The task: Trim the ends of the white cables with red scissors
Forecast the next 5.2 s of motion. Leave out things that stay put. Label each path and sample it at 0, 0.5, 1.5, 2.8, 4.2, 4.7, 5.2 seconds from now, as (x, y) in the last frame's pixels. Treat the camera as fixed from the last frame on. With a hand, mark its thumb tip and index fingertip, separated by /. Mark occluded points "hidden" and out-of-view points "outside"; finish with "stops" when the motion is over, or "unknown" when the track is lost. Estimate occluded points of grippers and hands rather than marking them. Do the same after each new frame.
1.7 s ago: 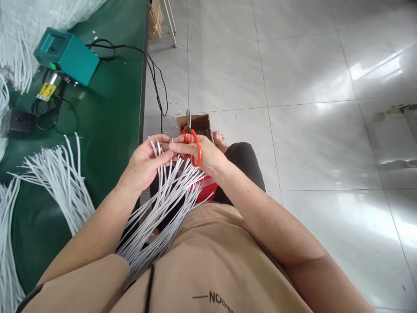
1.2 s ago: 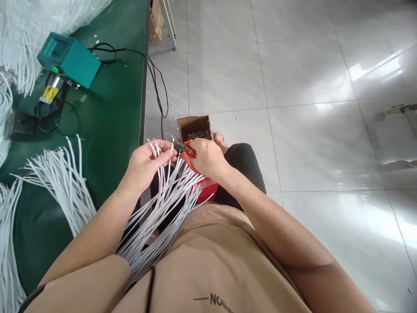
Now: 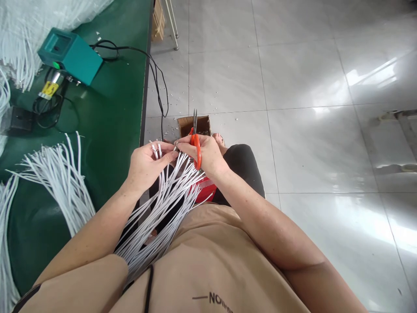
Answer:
red scissors: (195, 142) (197, 144) (192, 148) (189, 151) (198, 145) (188, 152) (189, 151)
left hand: (177, 153)/(175, 150) (179, 151)/(172, 138) (178, 156)/(176, 137) (177, 152)/(174, 147) (177, 151)/(173, 135) (175, 151)/(176, 138) (177, 151)/(174, 140)
right hand: (179, 146)/(177, 146) (178, 140)/(183, 148) (192, 146)/(195, 155) (193, 153)/(196, 156) (186, 141)/(186, 148) (190, 150)/(193, 154) (194, 149)/(198, 156)

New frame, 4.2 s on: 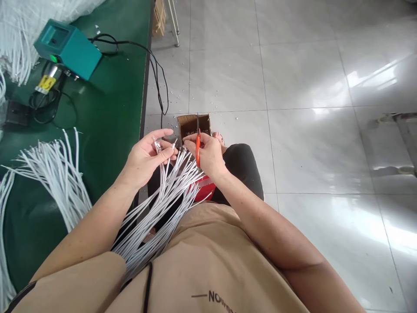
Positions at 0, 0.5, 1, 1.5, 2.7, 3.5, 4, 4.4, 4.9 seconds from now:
red scissors: (198, 143) (188, 150) (189, 150) (188, 149) (193, 153) (188, 158) (187, 158) (198, 154) (197, 149)
right hand: (186, 139)/(186, 146) (190, 148)/(192, 152) (194, 147)/(198, 155) (196, 145)/(195, 151) (179, 152)/(178, 157) (187, 159)/(191, 163) (186, 159)/(191, 163) (187, 153)/(186, 156) (182, 151)/(183, 153)

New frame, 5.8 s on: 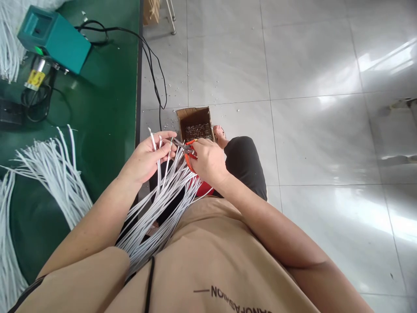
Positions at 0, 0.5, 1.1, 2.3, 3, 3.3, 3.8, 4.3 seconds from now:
red scissors: (188, 150) (190, 150) (189, 143) (189, 153) (197, 142) (195, 145) stops
left hand: (175, 144)/(175, 136) (176, 145)/(176, 139) (180, 150)/(177, 137) (178, 150)/(165, 146) (178, 151)/(167, 147) (176, 149)/(165, 152) (176, 145)/(174, 132) (177, 147)/(178, 134)
right hand: (188, 151)/(191, 155) (193, 147)/(196, 154) (173, 140)/(182, 150) (189, 155)/(193, 159) (180, 145)/(183, 149) (179, 145)/(185, 151) (186, 146)/(188, 154) (191, 142)/(194, 150)

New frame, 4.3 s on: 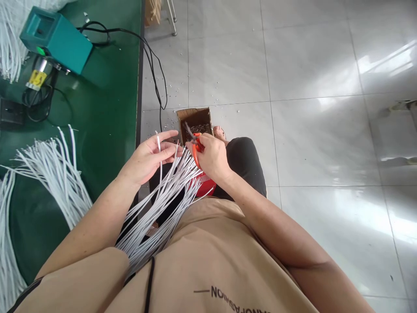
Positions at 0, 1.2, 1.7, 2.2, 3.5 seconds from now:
left hand: (177, 147)/(178, 134) (178, 148)/(175, 145) (173, 146)/(175, 147) (174, 147)/(175, 147) (175, 147)/(177, 135)
right hand: (191, 142)/(194, 151) (186, 147)/(191, 151) (190, 149)/(192, 153) (188, 150)/(193, 155) (185, 142)/(184, 148)

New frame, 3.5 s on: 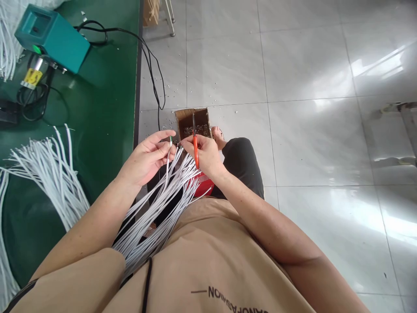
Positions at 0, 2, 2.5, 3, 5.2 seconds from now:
red scissors: (195, 144) (123, 222) (147, 232) (159, 235) (161, 233)
bundle of white cables: (159, 203) (134, 268) stops
bundle of white cables: (69, 181) (69, 181) (93, 190) (114, 190) (119, 191)
bundle of white cables: (55, 177) (55, 177) (62, 204) (78, 202) (102, 196)
right hand: (183, 141)/(183, 148) (129, 227)/(124, 216) (148, 240)/(144, 229) (161, 244)/(160, 233) (162, 243)/(162, 232)

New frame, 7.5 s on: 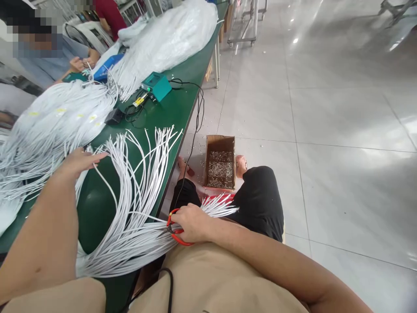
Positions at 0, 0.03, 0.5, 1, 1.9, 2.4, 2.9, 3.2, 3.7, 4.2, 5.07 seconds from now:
red scissors: (173, 227) (172, 227) (172, 227) (170, 227) hidden hidden (225, 169) (242, 153) (233, 162) (221, 168) (234, 161)
bundle of white cables: (153, 183) (153, 183) (149, 188) (151, 188) (177, 173) (181, 171) (190, 189) (191, 188) (189, 186) (188, 187) (186, 188)
left hand: (108, 154)/(98, 149) (109, 156)/(97, 150) (163, 167)/(143, 158) (168, 176)/(168, 168) (201, 152)/(200, 152) (214, 149)/(207, 148) (223, 159)/(213, 159) (223, 160)/(214, 160) (220, 159)/(213, 157) (218, 160)/(213, 157) (217, 160)/(211, 157)

